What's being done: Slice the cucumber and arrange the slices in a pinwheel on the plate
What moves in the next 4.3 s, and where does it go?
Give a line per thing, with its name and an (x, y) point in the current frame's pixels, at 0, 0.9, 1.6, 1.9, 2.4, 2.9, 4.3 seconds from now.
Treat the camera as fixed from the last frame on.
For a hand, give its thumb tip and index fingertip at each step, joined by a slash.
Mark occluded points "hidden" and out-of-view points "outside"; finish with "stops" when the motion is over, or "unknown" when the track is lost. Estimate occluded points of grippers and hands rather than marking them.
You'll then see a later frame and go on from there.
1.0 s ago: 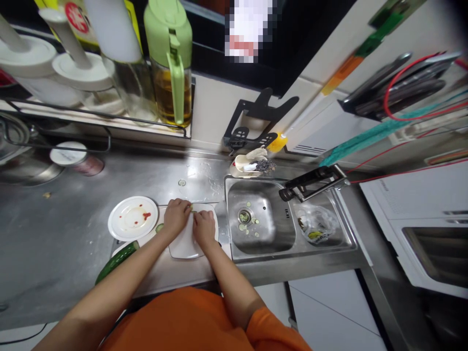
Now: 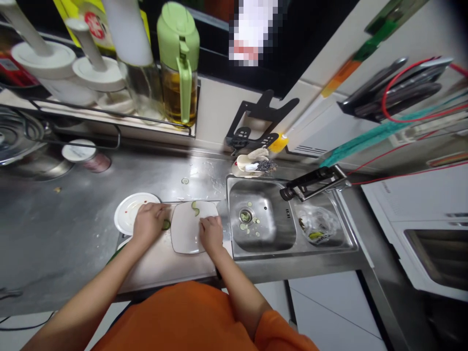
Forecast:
thin cucumber slice: (166, 224) (166, 224) (187, 225) (191, 222) (196, 219) (196, 209) (194, 207)
left hand: (165, 209)/(167, 207) (161, 226)/(162, 223) (186, 223)/(185, 220) (189, 215)/(190, 223) (195, 217)/(193, 215) (191, 210)/(191, 210) (191, 210)/(190, 207)
right hand: (203, 222)/(200, 223) (197, 234)/(195, 235) (190, 220)/(188, 221) (196, 217)/(194, 219) (200, 214)/(198, 216) (199, 204)/(198, 205) (198, 205)/(197, 206)

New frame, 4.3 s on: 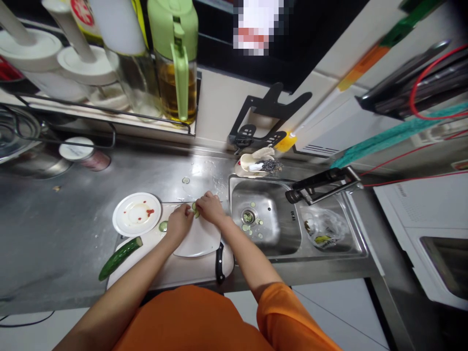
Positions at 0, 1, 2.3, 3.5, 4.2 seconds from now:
thin cucumber slice: (163, 226) (163, 226) hidden (188, 232) (203, 234)
right hand: (198, 206)/(198, 207) (200, 213)/(201, 212) (201, 229)/(203, 226) (190, 230)/(187, 229) (207, 230)/(203, 231)

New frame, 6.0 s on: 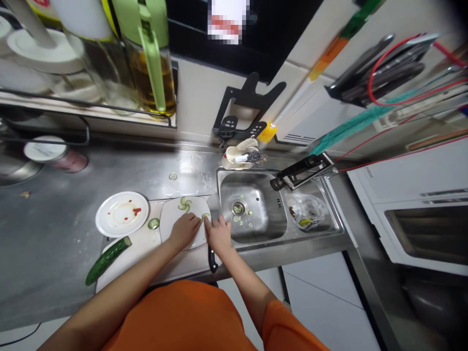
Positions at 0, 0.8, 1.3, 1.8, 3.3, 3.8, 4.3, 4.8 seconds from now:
thin cucumber slice: (154, 223) (154, 223) (154, 223) (154, 223) (189, 227) (200, 227) (202, 218) (203, 218)
left hand: (200, 221)/(198, 224) (200, 222)/(203, 220) (200, 222)/(202, 220) (151, 223)/(151, 216) (189, 219)/(186, 226) (199, 224)/(198, 222) (198, 215)/(199, 216) (198, 214)/(200, 215)
right hand: (208, 225)/(205, 215) (208, 226)/(205, 216) (206, 226)/(205, 216) (205, 227)/(204, 219) (193, 224)/(192, 225) (205, 227)/(203, 227) (209, 221)/(208, 217) (209, 219)/(208, 217)

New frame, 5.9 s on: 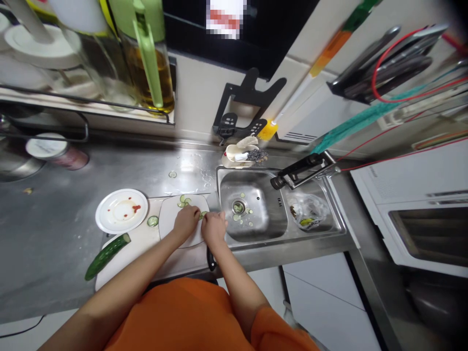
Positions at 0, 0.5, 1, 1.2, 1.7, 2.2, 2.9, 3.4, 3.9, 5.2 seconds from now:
thin cucumber slice: (153, 221) (153, 221) (153, 221) (153, 220) (153, 220) (174, 229) (184, 235) (185, 239) (184, 241) (182, 242)
left hand: (198, 211)/(199, 216) (194, 211)/(195, 213) (150, 221)/(151, 217) (150, 221)/(151, 219) (151, 223)/(152, 224) (173, 224)/(173, 224) (182, 227)/(182, 225) (182, 231)/(183, 232) (182, 232)/(183, 235) (151, 221)/(150, 221)
right hand: (207, 218)/(205, 219) (209, 219)/(207, 222) (202, 228)/(200, 231) (200, 229)/(198, 232) (195, 230)/(192, 232) (179, 225)/(176, 225) (190, 232)/(187, 232) (194, 236)/(192, 232) (187, 242)/(187, 242) (187, 245)/(188, 246)

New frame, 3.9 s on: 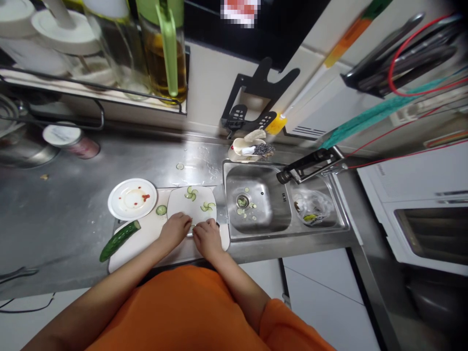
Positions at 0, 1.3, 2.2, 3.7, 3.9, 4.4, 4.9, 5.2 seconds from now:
thin cucumber slice: (162, 210) (162, 209) (176, 217) (192, 225) stops
left hand: (189, 222)/(190, 224) (160, 210)/(159, 210) (175, 214)/(173, 213) (187, 228)/(188, 228) stops
right hand: (195, 231)/(194, 231) (195, 234)/(195, 235) (189, 218)/(187, 214) (197, 220)/(195, 221) stops

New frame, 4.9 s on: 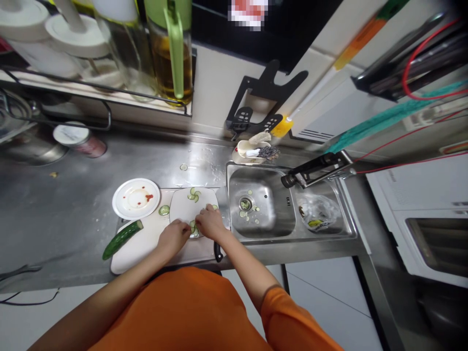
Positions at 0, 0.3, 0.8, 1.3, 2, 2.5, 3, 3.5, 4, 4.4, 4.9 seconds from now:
thin cucumber slice: (165, 211) (165, 211) (165, 211) (165, 209) (169, 212) (177, 215) stops
left hand: (189, 230)/(190, 232) (189, 230)/(190, 232) (182, 226)/(184, 227) (162, 209)/(162, 209) (167, 212)/(164, 211) (174, 209)/(174, 215) (177, 214)/(176, 211) (173, 214)/(174, 216) (172, 213)/(172, 209) (172, 213)/(173, 211) (167, 210)/(166, 206)
right hand: (198, 221)/(198, 223) (198, 221)/(198, 224) (199, 222)/(199, 225) (200, 225)/(200, 228) (189, 221)/(187, 220) (180, 212)/(178, 212) (182, 211)/(181, 211) (185, 205)/(183, 209) (184, 206)/(184, 208) (187, 212)/(185, 213) (188, 214)/(185, 214)

